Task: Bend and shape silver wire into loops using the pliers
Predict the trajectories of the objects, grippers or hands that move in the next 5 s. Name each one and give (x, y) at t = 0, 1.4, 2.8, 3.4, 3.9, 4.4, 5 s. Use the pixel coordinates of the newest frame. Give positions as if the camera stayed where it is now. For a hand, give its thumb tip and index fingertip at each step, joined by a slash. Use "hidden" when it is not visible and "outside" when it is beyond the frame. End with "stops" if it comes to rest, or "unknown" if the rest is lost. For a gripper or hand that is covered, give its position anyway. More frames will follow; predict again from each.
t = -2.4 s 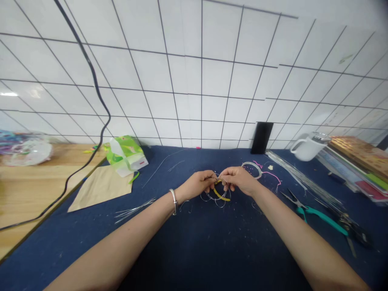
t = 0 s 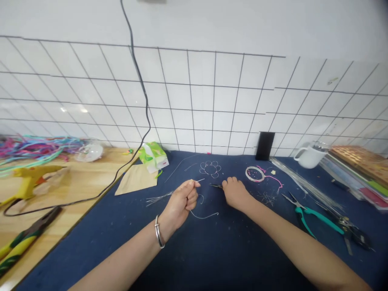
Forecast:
yellow-handled pliers: (221, 187) (226, 205) (227, 204) (228, 201) (232, 198) (224, 204) (221, 208)
long silver wire with hooked ends: (199, 217) (209, 243) (215, 242) (214, 236) (217, 223) (206, 242) (199, 254)
left hand: (194, 181)/(198, 186) (208, 202)/(211, 208) (212, 206)/(219, 210) (211, 203)/(217, 203) (212, 206)/(214, 198) (212, 203)/(216, 208) (216, 211)/(221, 218)
right hand: (227, 191)/(224, 188) (224, 212)/(226, 210) (225, 211)/(228, 210) (227, 207)/(230, 207) (229, 203)/(232, 206) (223, 210)/(227, 210) (220, 215)/(221, 209)

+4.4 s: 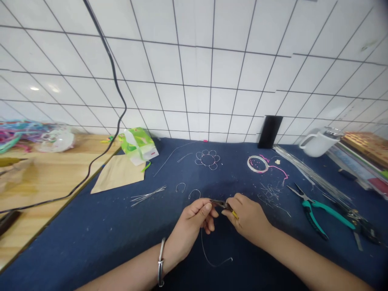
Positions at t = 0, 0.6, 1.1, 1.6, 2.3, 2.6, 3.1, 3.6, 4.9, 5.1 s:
yellow-handled pliers: (227, 207) (224, 213) (225, 214) (224, 215) (225, 213) (224, 211) (241, 180) (240, 180) (231, 209) (232, 208)
long silver wire with hooked ends: (206, 256) (198, 273) (199, 274) (199, 276) (207, 273) (215, 271) (208, 281) (220, 262) (215, 256) (213, 259)
left hand: (212, 204)/(217, 209) (218, 215)/(224, 222) (218, 215)/(220, 227) (218, 216)/(220, 229) (216, 212)/(215, 224) (217, 211)/(215, 224) (224, 218)/(224, 227) (218, 210)/(219, 216) (212, 205)/(213, 211) (212, 205)/(214, 210)
right hand: (225, 210)/(229, 208) (222, 218)/(223, 210) (223, 218)/(225, 213) (223, 220)/(229, 218) (223, 214)/(229, 219) (228, 210)/(231, 214) (249, 187)/(250, 187) (243, 186)/(245, 182) (226, 213)/(230, 212) (227, 212)/(231, 210)

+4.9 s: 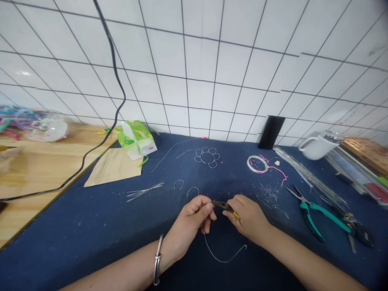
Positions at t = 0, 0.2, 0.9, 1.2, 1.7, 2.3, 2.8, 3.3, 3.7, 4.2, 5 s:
yellow-handled pliers: (229, 208) (229, 207) (227, 206) (225, 203) (230, 193) (242, 204) stops
long silver wire with hooked ends: (214, 256) (212, 259) (224, 247) (225, 225) (217, 189) (209, 178) (208, 163) stops
left hand: (213, 204)/(213, 210) (213, 204)/(214, 209) (213, 206)/(215, 212) (212, 210)/(214, 211) (203, 195)/(204, 198) (200, 157)/(201, 161) (202, 150)/(200, 152) (203, 149)/(203, 149) (203, 151)/(205, 149) stops
right hand: (225, 213)/(229, 211) (227, 211)/(230, 210) (232, 207)/(231, 198) (236, 202)/(229, 194) (229, 202)/(231, 191) (218, 173)/(215, 168) (218, 153)/(217, 156) (215, 154)/(217, 155) (214, 154)/(216, 155) (213, 153)/(214, 154) (213, 152)/(213, 153)

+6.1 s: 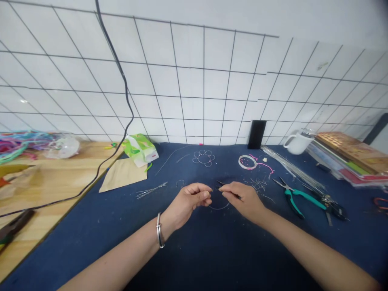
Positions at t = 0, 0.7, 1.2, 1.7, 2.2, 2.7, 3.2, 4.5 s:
yellow-handled pliers: (221, 184) (221, 184) (221, 184) (230, 190) (227, 194) (225, 198) stops
long silver wire with hooked ends: (219, 209) (218, 219) (217, 224) (214, 226) (213, 221) (206, 202) (207, 199) (213, 214)
left hand: (210, 194)/(211, 191) (215, 208)/(217, 210) (212, 202)/(215, 203) (209, 197)/(211, 197) (206, 192)/(208, 195) (208, 197)/(209, 201) stops
right hand: (226, 193)/(219, 191) (223, 208)/(218, 209) (225, 204)/(224, 206) (233, 198)/(231, 186) (226, 202)/(228, 189) (226, 204)/(228, 192) (223, 207)/(228, 198) (223, 205)/(228, 198)

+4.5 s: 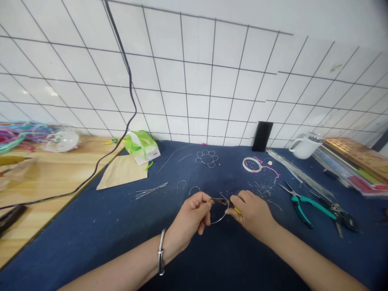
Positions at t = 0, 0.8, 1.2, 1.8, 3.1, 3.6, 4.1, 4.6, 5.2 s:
yellow-handled pliers: (231, 205) (224, 202) (225, 203) (226, 208) (226, 208) (231, 209) (235, 206) (239, 197) (239, 197)
long silver wire with hooked ends: (219, 220) (200, 188) (214, 195) (213, 239) (216, 244) (212, 229) (216, 213) (220, 233) (223, 233)
left hand: (213, 202)/(213, 206) (212, 204)/(210, 209) (212, 204)/(211, 208) (207, 200)/(212, 198) (210, 204)/(214, 201) (213, 205)/(211, 213) (212, 201)/(210, 208) (207, 203)/(209, 204) (216, 214)/(220, 211)
right hand: (228, 210)/(234, 203) (226, 206)/(228, 196) (226, 208)/(229, 199) (230, 213)/(224, 220) (229, 214)/(226, 222) (228, 214)/(228, 214) (232, 210)/(231, 208) (236, 204)/(226, 203) (227, 216)/(224, 225)

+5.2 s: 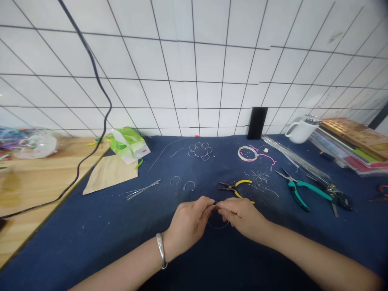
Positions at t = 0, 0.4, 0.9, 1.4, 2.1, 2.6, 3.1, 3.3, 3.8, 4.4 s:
yellow-handled pliers: (235, 188) (235, 188) (235, 188) (235, 188) (235, 188) (235, 189) (231, 190) (229, 194) (229, 196) (228, 197)
long silver wire with hooked ends: (218, 228) (219, 224) (220, 227) (216, 230) (215, 223) (214, 225) (212, 220) (212, 218) (215, 220) (217, 220)
left hand: (210, 209)/(215, 205) (211, 210)/(215, 211) (213, 209)/(219, 205) (213, 208)/(217, 204) (211, 204)/(213, 199) (209, 205)/(212, 200) (207, 201)/(210, 198) (206, 198)/(210, 197) (208, 198)/(211, 199) (209, 197)/(210, 201)
right hand: (221, 210)/(219, 219) (223, 209)/(217, 210) (224, 210)/(220, 210) (222, 211)/(221, 215) (272, 185)/(274, 174) (241, 201)/(237, 182) (235, 192)/(233, 187) (230, 196)/(230, 187) (229, 200)/(227, 189) (227, 202)/(226, 191)

